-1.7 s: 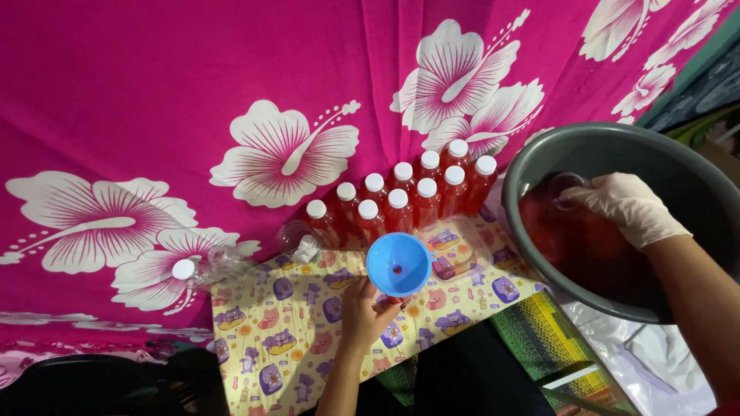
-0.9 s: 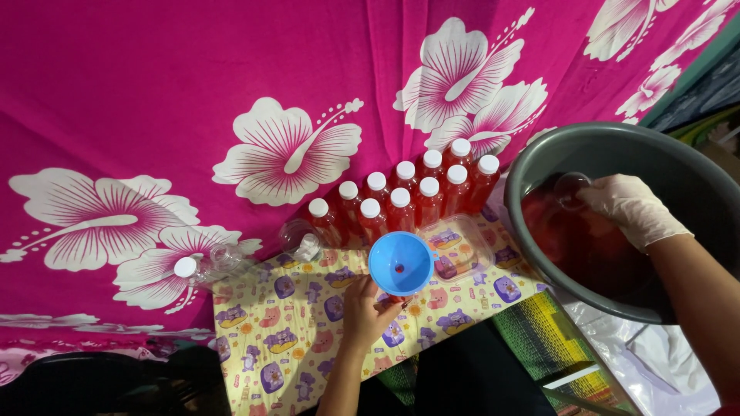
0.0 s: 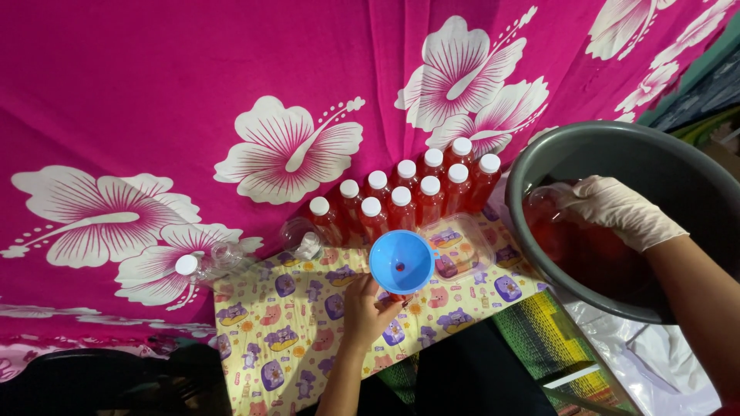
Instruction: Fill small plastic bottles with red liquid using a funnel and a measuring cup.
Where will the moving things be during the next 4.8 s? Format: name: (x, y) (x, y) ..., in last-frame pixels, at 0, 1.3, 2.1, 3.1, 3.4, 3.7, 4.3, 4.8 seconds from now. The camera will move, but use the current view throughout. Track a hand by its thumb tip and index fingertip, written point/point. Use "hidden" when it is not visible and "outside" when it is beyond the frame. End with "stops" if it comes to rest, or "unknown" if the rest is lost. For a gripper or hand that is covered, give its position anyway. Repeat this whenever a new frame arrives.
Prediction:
small clear plastic measuring cup: (555, 202) (579, 190) (564, 197) (573, 196) (586, 196) (561, 208) (572, 196) (567, 198)
right hand: (554, 201)/(576, 221) (579, 185)/(592, 198) (562, 209)/(575, 211) (568, 204)/(586, 212) (583, 193)/(595, 199) (577, 215)/(577, 218) (585, 200)/(569, 189) (586, 195)/(589, 202)

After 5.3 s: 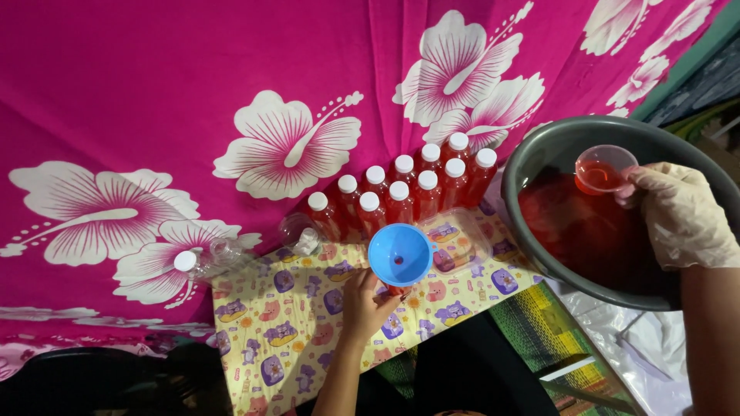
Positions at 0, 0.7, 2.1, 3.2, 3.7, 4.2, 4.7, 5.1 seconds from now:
small clear plastic measuring cup: (604, 170) (626, 162) (625, 162) (615, 160) (605, 134) (417, 137) (377, 167) (375, 171)
left hand: (399, 294)/(387, 272) (398, 293)/(388, 277) (397, 292)/(386, 277) (397, 289)/(383, 277) (392, 288)/(377, 266) (386, 288)/(378, 264) (384, 286)/(379, 282) (381, 284)/(379, 277)
right hand: (630, 171)/(625, 178) (651, 165)/(646, 175) (652, 162)/(648, 167) (643, 160)/(641, 164) (640, 129)/(640, 151) (457, 124)/(456, 139) (401, 152)/(406, 174) (397, 158)/(403, 178)

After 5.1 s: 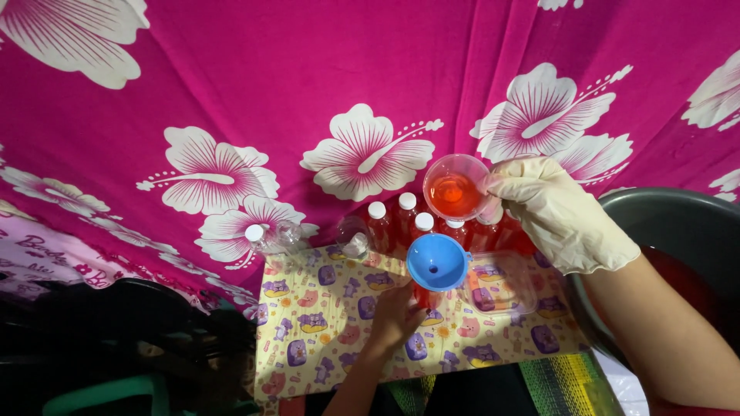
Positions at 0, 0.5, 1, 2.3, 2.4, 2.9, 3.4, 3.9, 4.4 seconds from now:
right hand: (480, 181)/(482, 199) (477, 185)/(479, 204) (477, 187)/(479, 205) (478, 194)/(476, 203) (479, 195)/(477, 203) (472, 200)/(482, 210) (468, 200)/(476, 219) (473, 200)/(481, 208) (471, 201)/(481, 217)

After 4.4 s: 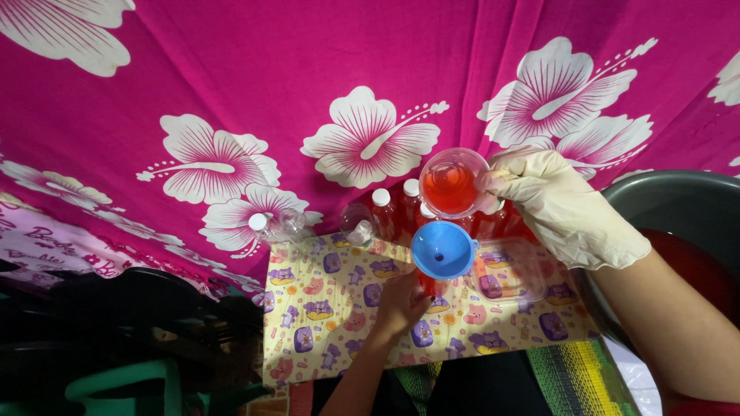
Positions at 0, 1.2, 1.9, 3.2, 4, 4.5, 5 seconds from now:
left hand: (432, 302)/(428, 280) (446, 294)/(440, 267) (442, 268)/(440, 236) (425, 265)/(439, 255) (429, 267)/(438, 241) (427, 268)/(439, 245) (428, 269)/(440, 246)
right hand: (474, 188)/(484, 204) (471, 187)/(479, 195) (471, 183)/(480, 195) (472, 183)/(482, 187) stops

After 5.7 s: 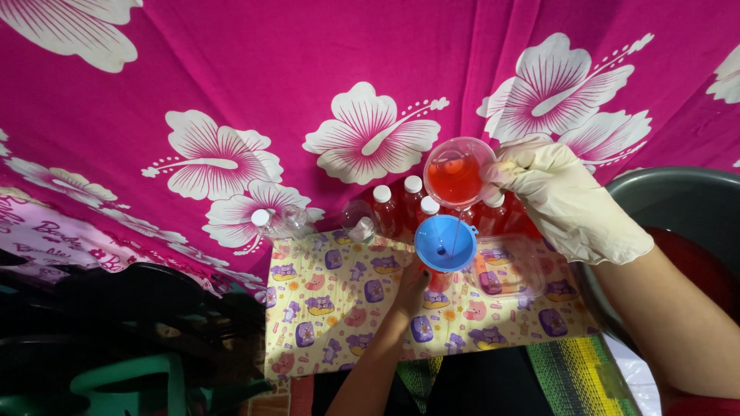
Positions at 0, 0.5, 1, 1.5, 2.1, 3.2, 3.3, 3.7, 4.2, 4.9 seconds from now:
left hand: (431, 268)/(440, 245) (427, 268)/(446, 256) stops

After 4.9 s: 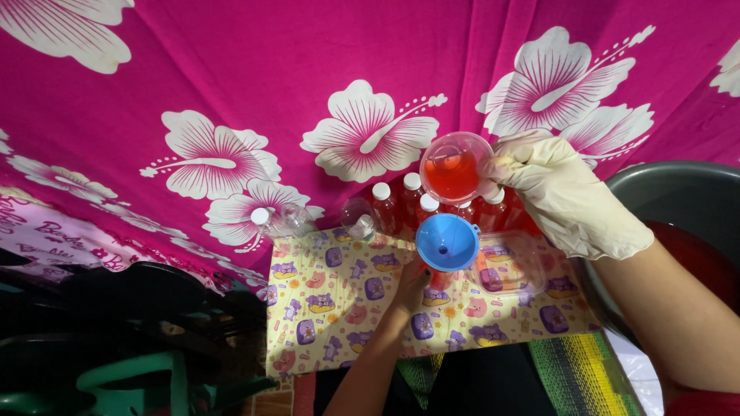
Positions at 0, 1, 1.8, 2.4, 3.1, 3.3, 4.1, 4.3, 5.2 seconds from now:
left hand: (429, 268)/(447, 255) (436, 273)/(449, 258) (436, 275)/(448, 259) (438, 275)/(450, 260) (448, 278)/(433, 231) (451, 290)/(432, 224) (450, 279)/(452, 231) (452, 277)/(455, 229) (457, 270)/(450, 218)
right hand: (485, 167)/(485, 183) (474, 169)/(484, 180) (476, 169)/(486, 183) (476, 170)/(487, 183) (478, 167)/(496, 181) (473, 171)/(487, 181) (478, 158)/(480, 177) (481, 161)/(480, 179) (468, 165)/(479, 181)

